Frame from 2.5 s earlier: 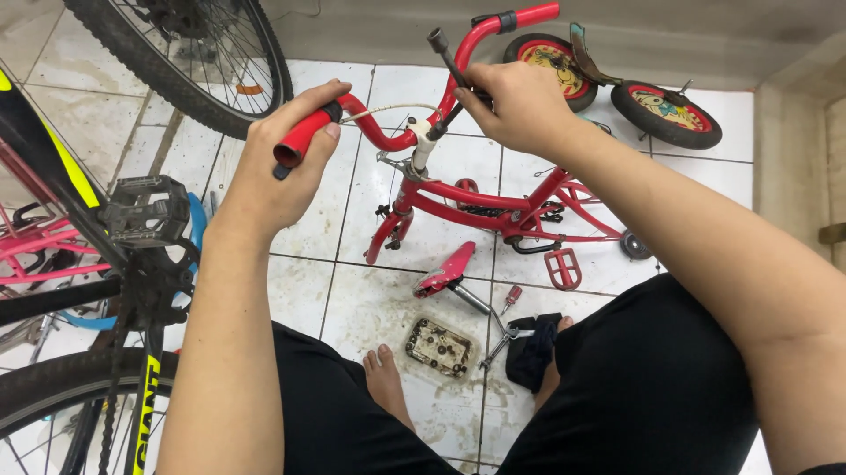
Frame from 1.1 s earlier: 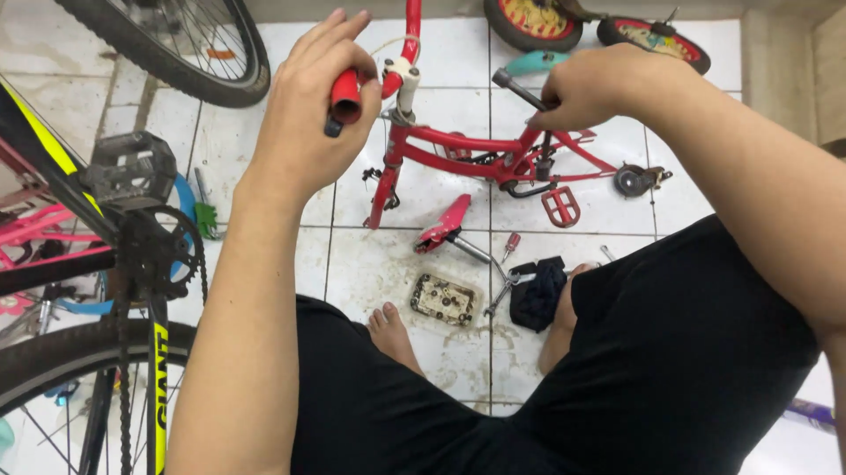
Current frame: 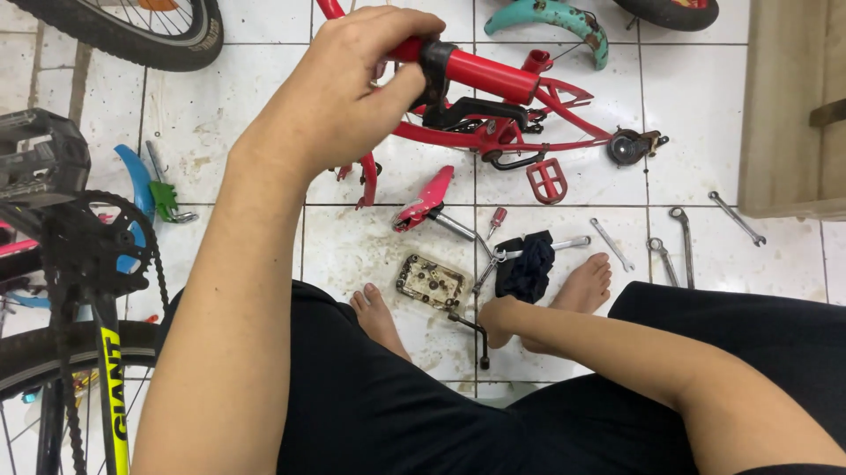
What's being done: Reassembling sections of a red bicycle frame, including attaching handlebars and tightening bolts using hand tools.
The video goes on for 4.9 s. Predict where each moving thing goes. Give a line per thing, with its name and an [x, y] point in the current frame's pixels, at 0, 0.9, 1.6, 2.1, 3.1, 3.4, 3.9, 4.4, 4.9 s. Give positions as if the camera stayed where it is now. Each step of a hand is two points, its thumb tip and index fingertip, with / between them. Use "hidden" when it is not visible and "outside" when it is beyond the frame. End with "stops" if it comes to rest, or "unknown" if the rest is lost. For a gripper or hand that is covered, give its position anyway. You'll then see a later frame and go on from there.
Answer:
red bicycle frame with handlebars: [443, 129] [466, 107] [456, 114] [478, 99] [474, 104] [478, 104] [481, 103] [477, 106] [472, 105]
black Y-shaped socket wrench: [481, 329] [498, 313] stops
red-handled screwdriver: [496, 222] hidden [527, 201] [593, 18] [577, 9] outside [572, 5] [576, 3] [568, 12]
left hand: [409, 73]/[433, 27] [476, 58]/[466, 45] [508, 34]/[503, 18] [494, 21]/[495, 11] [500, 41]/[496, 26] [493, 23]/[490, 9] [493, 30]/[491, 15] [482, 29]/[482, 18] [483, 27]/[480, 20]
right hand: [499, 340]/[502, 332] [500, 228]/[492, 220] [531, 213]/[537, 199] [569, 64]/[559, 48] [568, 50]/[564, 11] [563, 37]/[563, 2] [554, 40]/[555, 5] [564, 39]/[565, 4] [556, 41]/[555, 19]

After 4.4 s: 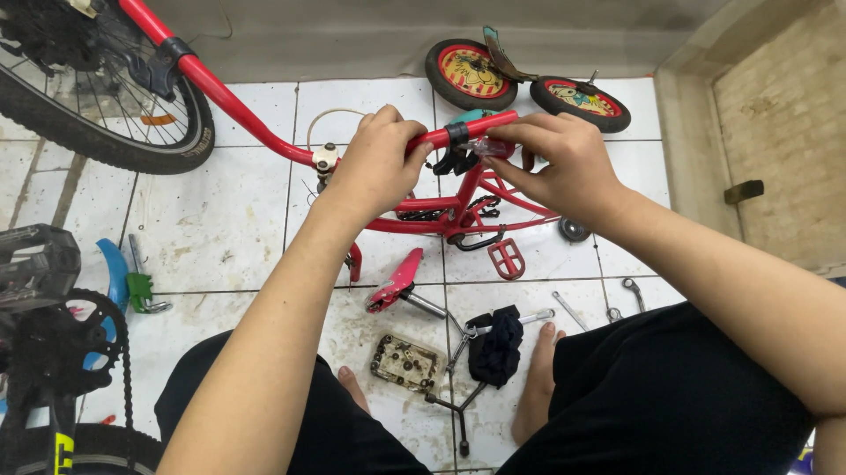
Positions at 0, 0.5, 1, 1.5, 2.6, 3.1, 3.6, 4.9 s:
red-handled screwdriver: [489, 148] [484, 154] [476, 156] [477, 146] [484, 151] [476, 160] [473, 159] [498, 148]
right hand: [493, 159]/[490, 133] [486, 161]/[482, 145] [479, 162]/[470, 146] [474, 155]/[473, 136] [480, 160]/[496, 147] [475, 159]/[474, 151] [474, 168]/[475, 151] [477, 148]/[495, 140]

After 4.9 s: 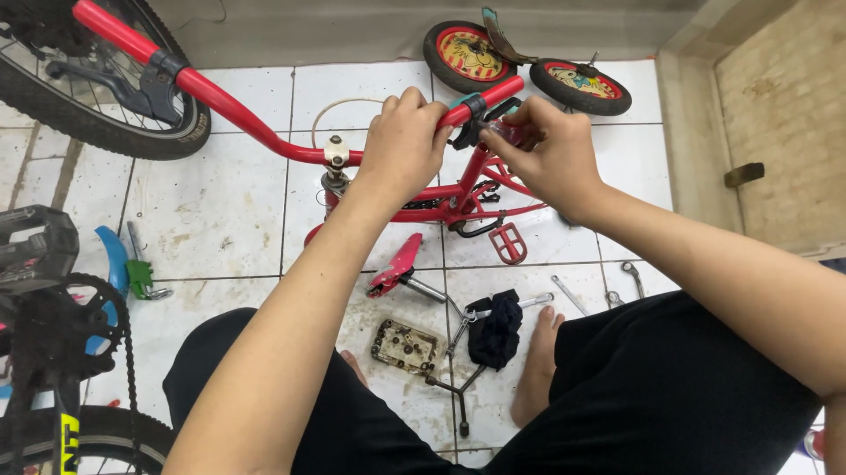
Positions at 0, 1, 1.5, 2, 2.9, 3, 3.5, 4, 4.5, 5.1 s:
right hand: [487, 132]/[505, 124] [515, 97]/[500, 113] [488, 147]/[483, 122] [509, 98]/[498, 108] [493, 124]/[498, 109] [503, 99]/[505, 100] [493, 122]/[496, 88] [525, 76]/[501, 103] [495, 126]/[496, 96] [509, 106]/[496, 94]

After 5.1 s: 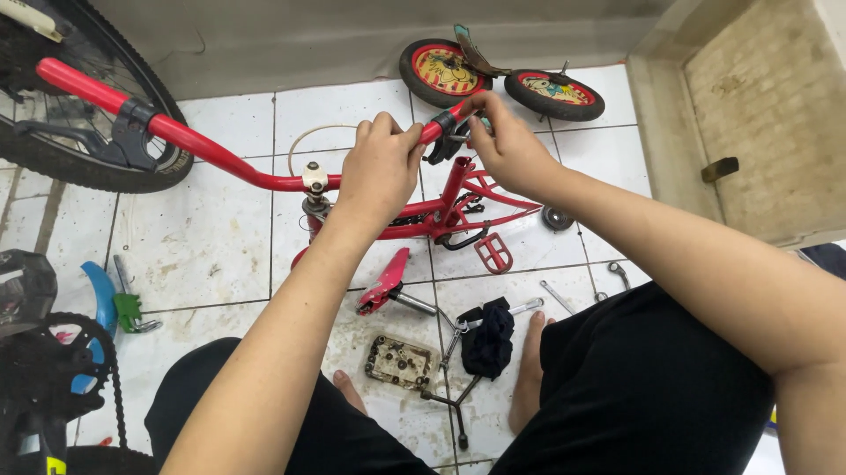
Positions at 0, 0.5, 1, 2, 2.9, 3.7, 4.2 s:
right hand: [473, 123]/[460, 112] [486, 110]/[471, 124] [468, 122]/[465, 104] [464, 135]/[459, 123] [474, 125]/[465, 116] [476, 126]/[468, 117] [470, 118]/[471, 112]

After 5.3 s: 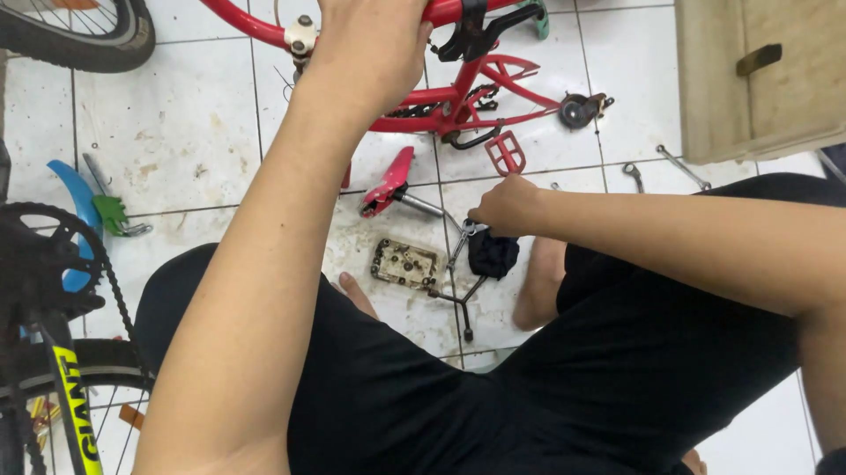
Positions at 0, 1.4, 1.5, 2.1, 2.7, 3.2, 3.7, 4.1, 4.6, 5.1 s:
red bicycle frame with handlebars: [410, 106] [401, 132] [401, 136] [371, 132] [389, 100] [379, 98] [368, 90] [371, 88] [355, 91] [353, 82]
red-handled screwdriver: [473, 224] [436, 249] stops
left hand: [418, 25]/outside [381, 146]/[404, 104] [389, 160]/[408, 103] [253, 80]/[264, 12] [316, 30]/[282, 39] [314, 51]/[308, 53] [251, 64]/[216, 9] [162, 27]/[140, 4] [126, 47]/[109, 30] [136, 26]/[95, 28]
right hand: [500, 225]/[489, 214] [480, 21]/[442, 52] [446, 115]/[430, 96] [350, 140]/[360, 98] [311, 80]/outside [352, 93]/outside [462, 140]/[475, 120] [460, 141]/[474, 128] [467, 94]/[471, 81] [471, 190]/[461, 200]

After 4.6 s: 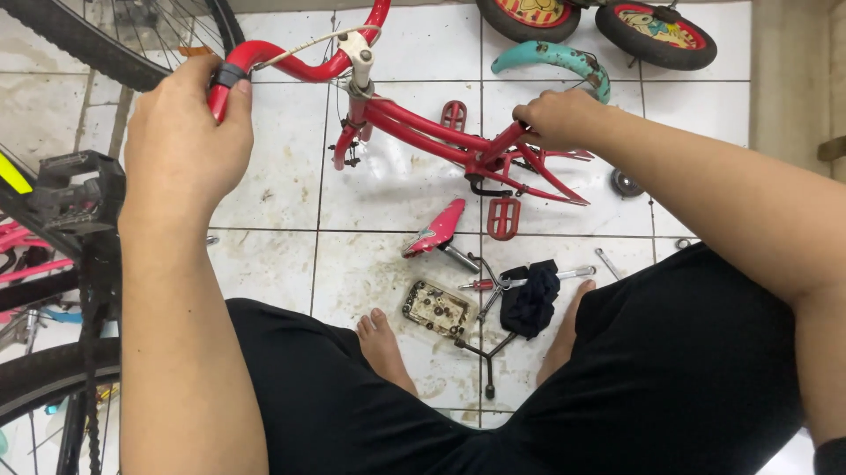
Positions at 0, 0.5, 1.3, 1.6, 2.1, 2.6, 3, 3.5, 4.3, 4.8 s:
red bicycle frame with handlebars: [420, 132] [423, 128] [410, 132] [386, 122] [411, 130] [400, 118] [411, 122] stops
dark navy cloth: [530, 293] [530, 293] [427, 224] [414, 121] [373, 81] [366, 81] [361, 72] [376, 86] [397, 129] [372, 106]
left hand: [235, 94]/[222, 78] [245, 75]/[213, 77] [251, 76]/[236, 47] [266, 73]/[234, 53] [281, 64]/[237, 49] [284, 62]/[234, 45] [293, 62]/[242, 54] [291, 57]/[241, 57] [292, 63]/[239, 52] [297, 67]/[244, 50]
right hand: [527, 137]/[531, 124] [521, 230]/[509, 238] [455, 195]/[452, 195] [417, 63]/[416, 36] [401, 74]/[399, 68] [395, 84]/[394, 84] [367, 136]/[364, 94] [384, 151]/[377, 100] [410, 151]/[420, 104] [405, 79]/[404, 75]

